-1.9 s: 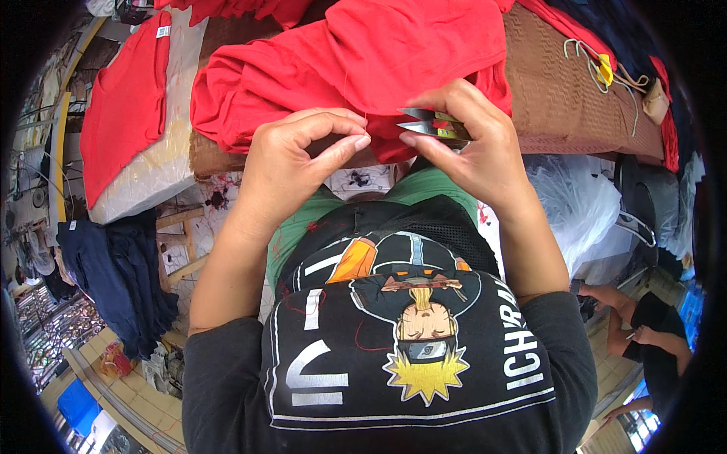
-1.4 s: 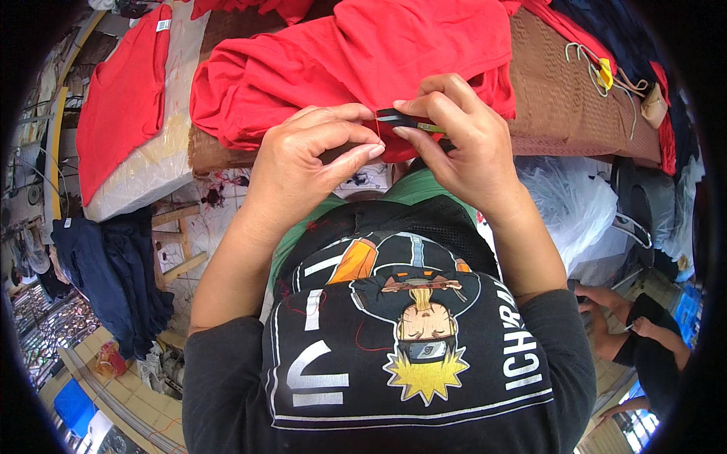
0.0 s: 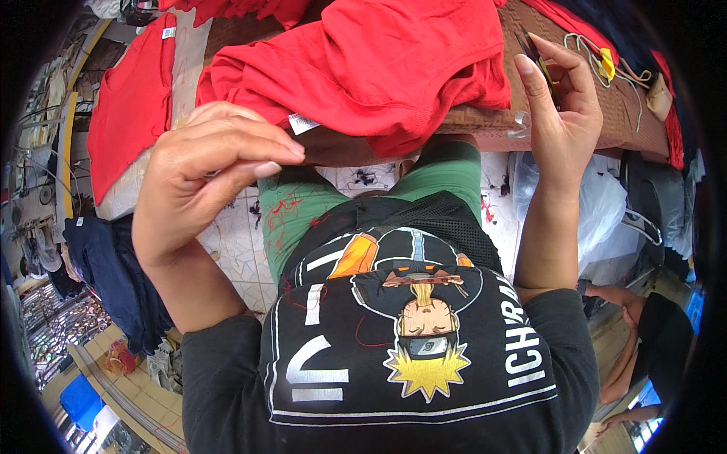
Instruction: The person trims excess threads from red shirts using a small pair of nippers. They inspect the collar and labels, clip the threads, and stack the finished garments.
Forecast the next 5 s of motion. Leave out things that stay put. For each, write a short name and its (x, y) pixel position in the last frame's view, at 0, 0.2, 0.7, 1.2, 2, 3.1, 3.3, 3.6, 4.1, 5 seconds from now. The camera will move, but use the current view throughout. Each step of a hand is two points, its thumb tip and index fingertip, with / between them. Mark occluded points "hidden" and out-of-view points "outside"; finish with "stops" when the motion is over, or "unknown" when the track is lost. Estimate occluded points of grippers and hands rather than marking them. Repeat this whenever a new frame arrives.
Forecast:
small thread nippers: (540, 65) (527, 71) (486, 92) (495, 92) (486, 106) (522, 412) (488, 363) (517, 82) (495, 17) outside
red sleeveless shirt: (363, 70) (363, 70) (363, 70) (363, 70) (363, 70) (363, 70) (363, 70) (363, 70) (384, 61) (353, 55)
left hand: (278, 169)/(281, 160) (375, 168)/(362, 132) (372, 164)/(364, 152) (349, 181)/(340, 165) (299, 163)/(299, 157) (302, 136)/(313, 140) (306, 188)/(302, 172) (359, 185)/(352, 133) outside (316, 32)/(338, 24)
right hand: (523, 63)/(534, 43) (502, 65)/(514, 46) (463, 89)/(465, 74) (471, 88)/(464, 70) (471, 107)/(459, 87) (479, 424)/(461, 395) (437, 384)/(427, 335) (444, 99)/(432, 97) (572, 40)/(557, 8) outside

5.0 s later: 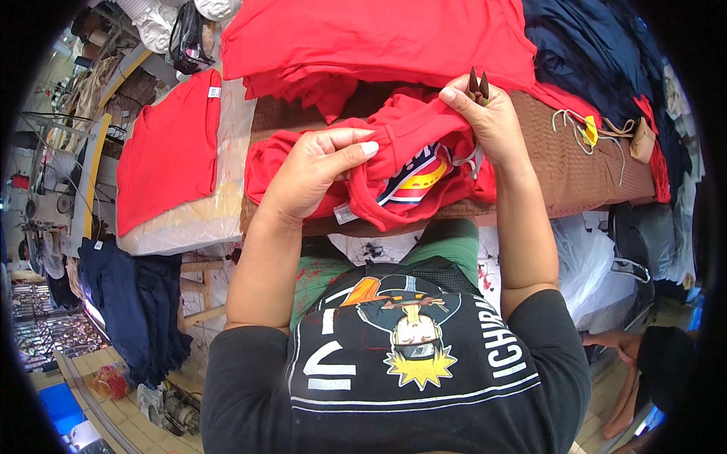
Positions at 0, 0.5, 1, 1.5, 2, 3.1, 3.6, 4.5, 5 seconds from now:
small thread nippers: (478, 89) (457, 136) (499, 174) (443, 153) (447, 153) (569, 142) (518, 169) (519, 152) (448, 153)
red sleeveless shirt: (386, 159) (388, 171) (383, 173) (387, 181) (396, 187) (414, 152) (397, 150) (387, 165) (352, 162)
left hand: (369, 149)/(381, 138) (386, 142)/(392, 137) (387, 143)/(396, 136) (391, 149)/(394, 122) (401, 159)/(404, 129) (344, 422)/(367, 399) (297, 83)/(300, 78) (286, 129)/(279, 116) (420, 171)/(425, 163)
right hand: (440, 93)/(439, 96) (413, 137)/(406, 120) (438, 168)/(445, 149) (436, 162)/(443, 139) (438, 158)/(448, 144) (547, 141)/(562, 126) (501, 165)/(509, 160) (489, 143)/(500, 132) (440, 156)/(441, 143)

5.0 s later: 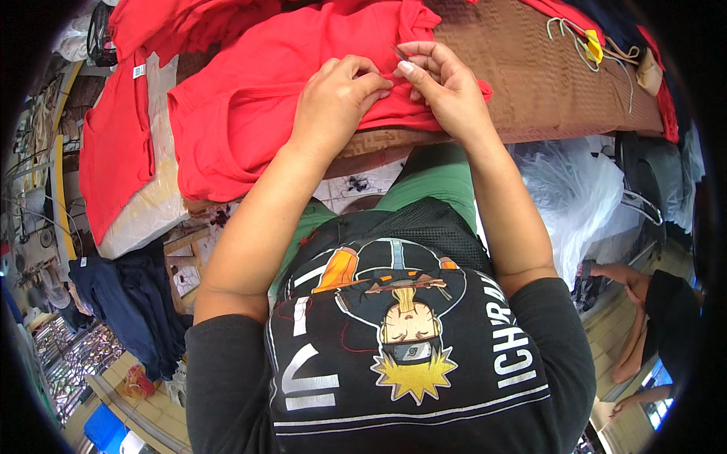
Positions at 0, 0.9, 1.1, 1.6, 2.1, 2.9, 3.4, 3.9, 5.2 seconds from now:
small thread nippers: (411, 62) (415, 77) (414, 48) (327, 82) (322, 89) (471, 15) (511, 81) outside (463, 81)
red sleeveless shirt: (290, 96) (325, 91) (325, 91) (299, 106) (297, 110) (294, 98) (288, 68) (274, 37) (293, 94)
left hand: (378, 91)/(383, 80) (259, 73)/(289, 144) (83, 100)/(127, 121) (292, 107)/(285, 90) (279, 89)/(276, 87) outside (403, 134)/(424, 86) (73, 96)/(73, 70) (409, 104)/(401, 78)
right hand: (399, 67)/(400, 52) (404, 82)/(404, 64) (392, 58)/(391, 36) (313, 91)/(315, 77) (310, 99)/(310, 85) (467, 23)/(471, 6) (492, 80)/(493, 68) outside (429, 81)/(425, 86)

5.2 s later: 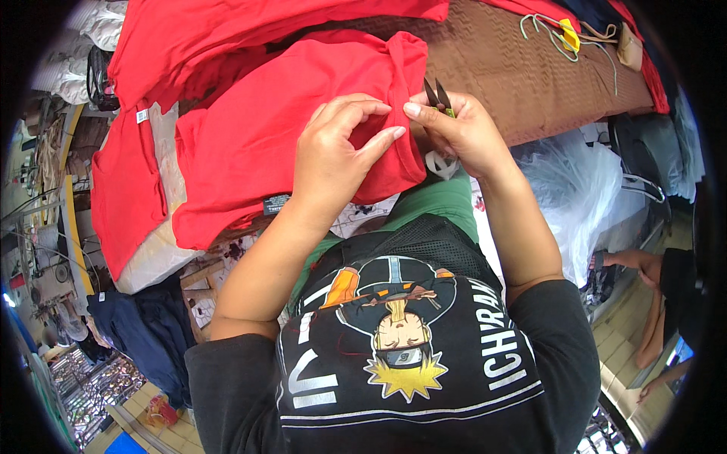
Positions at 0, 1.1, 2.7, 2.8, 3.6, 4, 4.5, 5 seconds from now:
small thread nippers: (440, 102) (455, 118) hidden hidden hidden hidden (199, 188) (361, 28)
red sleeveless shirt: (290, 131) (285, 146) (194, 90) (196, 84) (111, 237) (39, 195) (101, 207) (101, 207)
left hand: (393, 132)/(382, 108) (183, 241)/(172, 242) (17, 205)/(40, 129) unknown
right hand: (407, 108)/(406, 112) (423, 131)/(440, 138) unknown

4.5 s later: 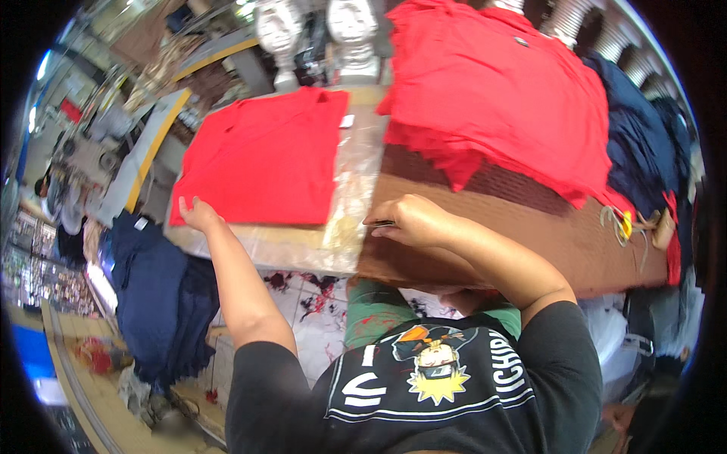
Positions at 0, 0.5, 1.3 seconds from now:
small thread nippers: (383, 224) (563, 206) hidden
red sleeveless shirt: (500, 91) (500, 91) (582, 102)
left hand: (193, 192)/(184, 191) (413, 71)/(392, 52) unknown
right hand: (379, 233)/(371, 221) (551, 204)/(547, 193) (619, 166)/(615, 163)

